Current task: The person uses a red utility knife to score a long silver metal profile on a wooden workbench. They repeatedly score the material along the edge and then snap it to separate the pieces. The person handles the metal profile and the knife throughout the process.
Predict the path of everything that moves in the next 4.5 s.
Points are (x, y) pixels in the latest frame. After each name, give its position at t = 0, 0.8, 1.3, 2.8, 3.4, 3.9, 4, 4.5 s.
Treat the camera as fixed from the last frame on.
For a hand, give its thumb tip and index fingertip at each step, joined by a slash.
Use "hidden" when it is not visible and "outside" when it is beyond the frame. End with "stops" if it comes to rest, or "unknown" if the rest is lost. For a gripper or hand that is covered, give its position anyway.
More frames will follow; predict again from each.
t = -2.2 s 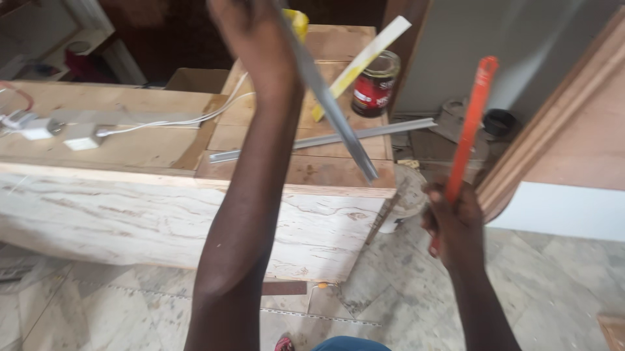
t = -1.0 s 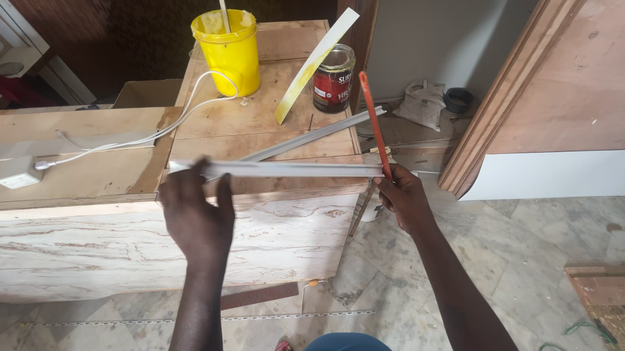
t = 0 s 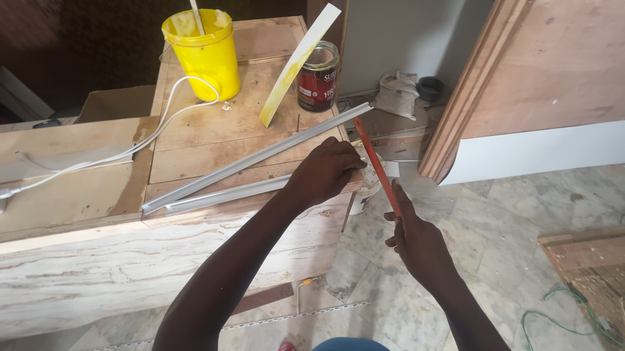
red hacksaw blade: (383, 178) (380, 194) (382, 191) (375, 183) (374, 182) (373, 180) (371, 172) (378, 174)
silver metal profile: (284, 182) (275, 186) (281, 185) (277, 177) stops
left hand: (352, 174)/(362, 167) (354, 178)/(363, 172) (352, 176)/(362, 170) (358, 170)/(360, 156) (356, 167)/(362, 154) (357, 166)/(361, 155) (357, 166)/(361, 155) (358, 167)/(356, 159)
right hand: (396, 223)/(397, 181) (388, 242)/(390, 196) (398, 241)/(393, 192) (382, 234)/(387, 190) (379, 236)/(384, 191) (376, 230)/(380, 188) (375, 222)/(380, 181) (380, 229)/(387, 186)

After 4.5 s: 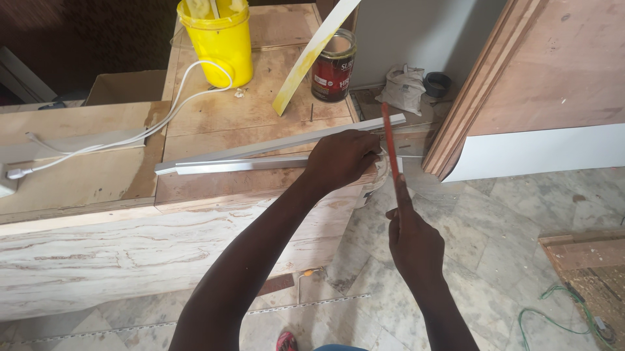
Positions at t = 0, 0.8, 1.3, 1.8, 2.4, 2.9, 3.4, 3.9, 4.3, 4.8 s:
red hacksaw blade: (394, 166) (397, 182) (398, 184) (391, 180) (391, 179) (391, 180) (387, 172) (390, 178) (387, 175) (383, 163)
silver metal profile: (282, 143) (283, 144) (206, 131) (199, 132) stops
left hand: (376, 158)/(373, 150) (364, 150)/(366, 136) (274, 117)/(281, 111) (371, 163)/(375, 160) stops
right hand: (394, 221)/(404, 178) (400, 232)/(408, 190) (403, 234)/(411, 193) (396, 229)/(405, 187) (398, 229)/(403, 184) (400, 231)/(402, 183) (396, 221)/(396, 174) (397, 225)/(399, 178) (395, 229)/(397, 182) (389, 214)/(392, 169)

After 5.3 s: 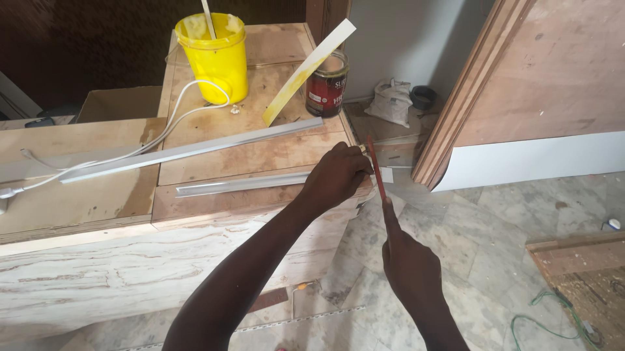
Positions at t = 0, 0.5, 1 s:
red hacksaw blade: (382, 191) (378, 176) (382, 192)
right hand: (388, 241)/(392, 195) (381, 227)/(387, 185) (387, 241)/(391, 198)

